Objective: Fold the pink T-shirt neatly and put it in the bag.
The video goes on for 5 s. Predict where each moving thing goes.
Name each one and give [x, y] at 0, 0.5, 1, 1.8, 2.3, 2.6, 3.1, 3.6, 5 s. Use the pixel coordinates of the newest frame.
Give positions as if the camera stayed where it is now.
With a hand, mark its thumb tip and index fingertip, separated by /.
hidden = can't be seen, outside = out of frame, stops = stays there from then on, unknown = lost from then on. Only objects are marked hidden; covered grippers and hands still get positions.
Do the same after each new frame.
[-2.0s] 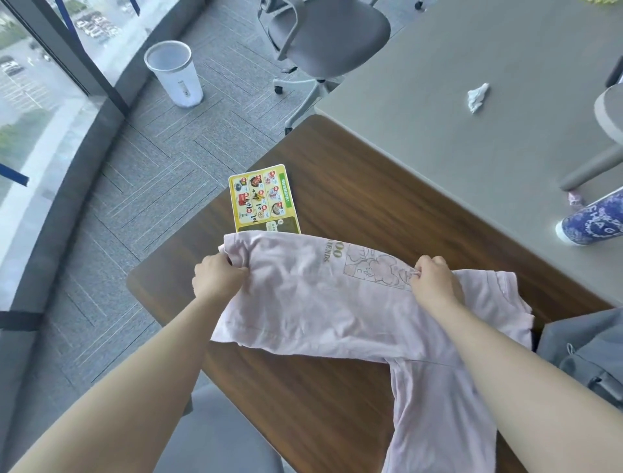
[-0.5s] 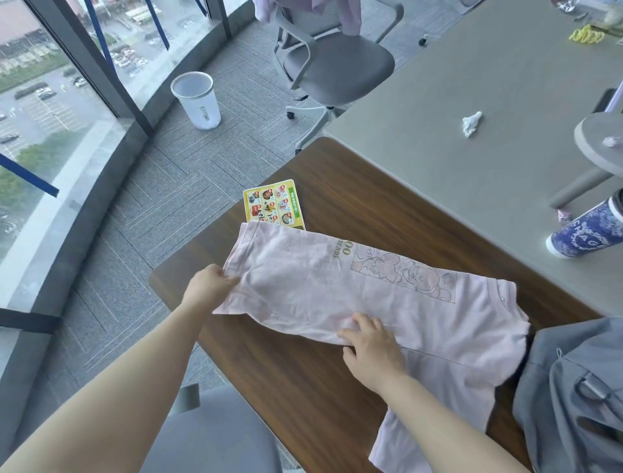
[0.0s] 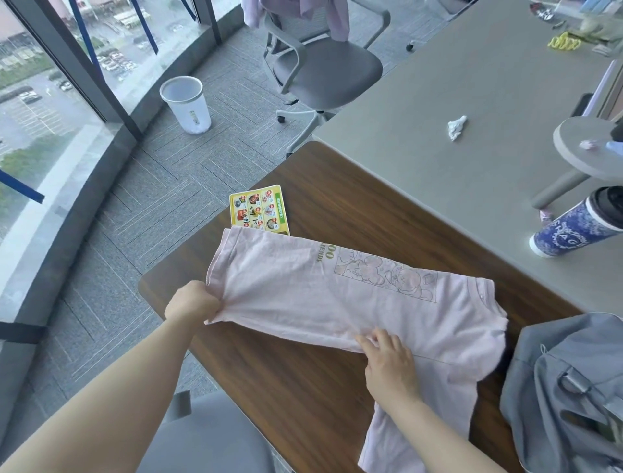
pink T-shirt: [365, 307] [366, 313] [387, 326] [358, 302] [348, 302] [344, 299] [338, 299] [347, 298] [369, 323]
left hand: [211, 311]/[210, 310] [370, 362]/[344, 373] [397, 410]/[396, 414] [384, 301]/[386, 310] [403, 336]/[391, 324] [383, 322]/[374, 325] [389, 290]/[387, 292] [347, 314]/[344, 302] [245, 298]/[238, 302]
right hand: [376, 383]/[360, 350] [446, 397]/[457, 379] [461, 453]/[463, 460] [487, 332]/[478, 329] [475, 353]/[469, 367] [469, 338]/[469, 338] [457, 296]/[453, 300] [429, 343]/[428, 325] [336, 340]/[327, 334]

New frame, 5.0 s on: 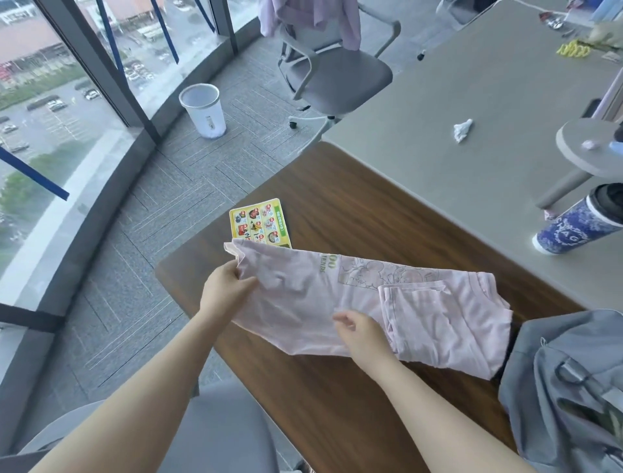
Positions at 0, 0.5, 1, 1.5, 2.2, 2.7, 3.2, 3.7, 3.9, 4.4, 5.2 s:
pink T-shirt: [370, 307] [406, 307] [403, 309] [454, 313] [454, 317] [449, 325] [475, 331] outside outside outside outside
left hand: [253, 281]/[247, 284] [325, 319]/[329, 315] [334, 303]/[330, 304] [450, 283]/[436, 285] [442, 332]/[439, 299] [442, 298]/[422, 280] [479, 292]/[470, 290] outside outside outside outside
right hand: [338, 324]/[330, 319] [382, 305]/[384, 292] [367, 337]/[364, 318] [439, 335]/[436, 353] [493, 355]/[480, 359] [455, 354]/[456, 366] [540, 376]/[537, 357] outside outside outside outside

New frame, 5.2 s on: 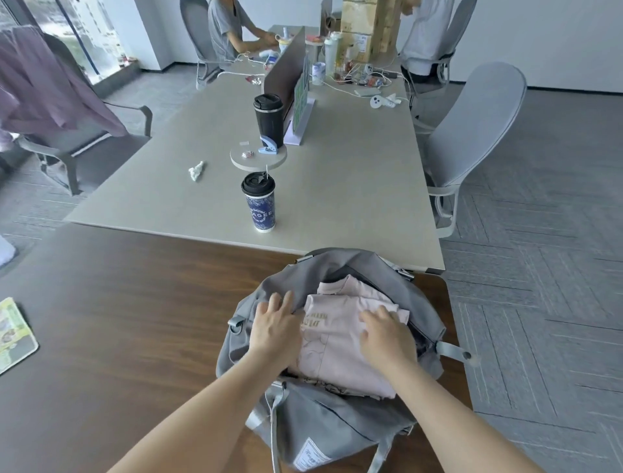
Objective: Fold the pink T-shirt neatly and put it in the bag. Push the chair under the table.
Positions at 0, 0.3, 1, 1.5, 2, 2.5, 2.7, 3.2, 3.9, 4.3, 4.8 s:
pink T-shirt: [341, 339] [353, 333] [346, 327] [347, 334] stops
left hand: [296, 329]/[305, 310] [277, 317]/[276, 289] [284, 329]/[286, 318] [139, 468]/[148, 453] unknown
right hand: [366, 326]/[362, 317] [326, 334]/[311, 311] [335, 352]/[328, 340] [206, 443]/[197, 441] unknown

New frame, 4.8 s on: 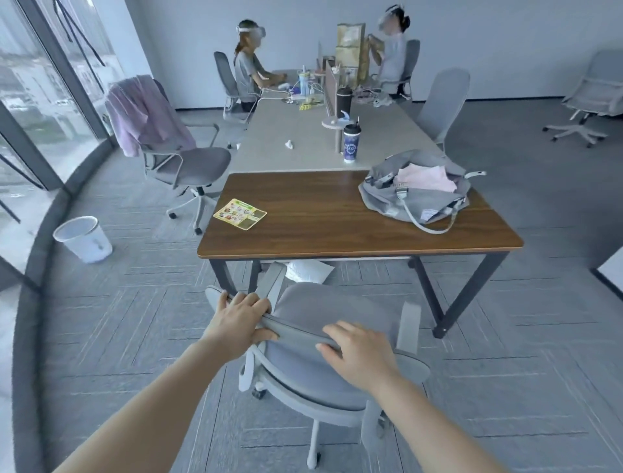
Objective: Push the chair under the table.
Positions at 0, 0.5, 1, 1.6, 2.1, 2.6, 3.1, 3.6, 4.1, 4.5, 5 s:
gray mesh-back office chair: [311, 346] [357, 309] [380, 284] [399, 264] [403, 252] [379, 235] stops
left hand: [281, 335]/[267, 314] [352, 275]/[327, 269] [389, 241]/[364, 237] [415, 220]/[389, 220] [412, 216]/[391, 214] [249, 230]/[245, 229] [92, 245]/[88, 241] [54, 194]/[50, 193] [52, 161]/[51, 159] [81, 133]/[80, 131] [100, 110]/[99, 109]
right hand: [323, 344]/[330, 340] [389, 271]/[387, 272] [421, 239]/[418, 237] [442, 218]/[438, 217] [435, 212]/[431, 209] [274, 213]/[269, 209] [118, 231]/[120, 227] [76, 190]/[80, 189] [68, 161]/[73, 160] [94, 132]/[99, 133] [112, 111]/[115, 112]

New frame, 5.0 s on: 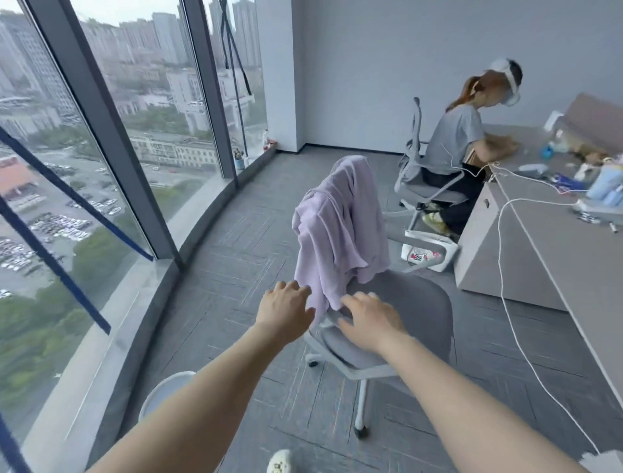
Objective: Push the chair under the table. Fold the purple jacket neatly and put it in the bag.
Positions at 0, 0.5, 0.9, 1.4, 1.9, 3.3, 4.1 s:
purple zip-up jacket: [339, 234] [336, 236] [342, 237] [343, 235] [398, 222] outside outside
left hand: [314, 306]/[307, 292] [316, 192]/[305, 198] [330, 181]/[323, 193] [328, 178]/[327, 173] [390, 154]/[397, 140] unknown
right hand: [342, 315]/[343, 307] [344, 201]/[346, 197] [355, 162]/[370, 156] [355, 172]/[357, 172] [431, 164]/[433, 162] unknown

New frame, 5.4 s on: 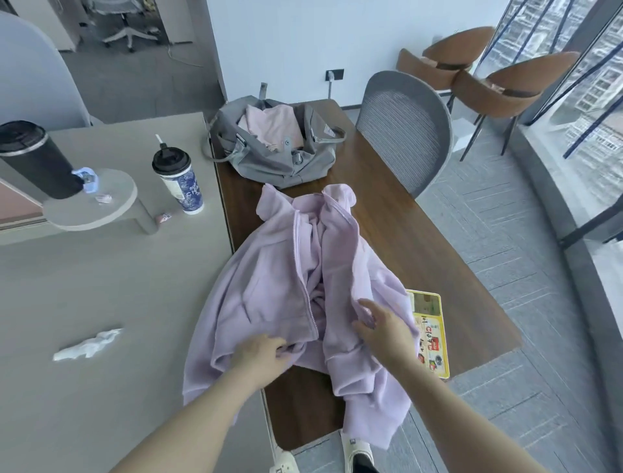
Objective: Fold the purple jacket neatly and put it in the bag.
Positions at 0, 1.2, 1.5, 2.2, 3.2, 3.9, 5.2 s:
left hand: [294, 346]/[280, 354] [324, 342]/[324, 336] [330, 331]/[329, 329] [320, 336]/[326, 344] [324, 322]/[325, 321] [324, 325]/[323, 329] [306, 331]/[300, 330]
right hand: [358, 321]/[357, 301] [343, 364]/[330, 365] [341, 354]/[343, 374] [345, 370]/[352, 376] [333, 332]/[339, 341] [332, 331]/[336, 337] [334, 293]/[338, 300]

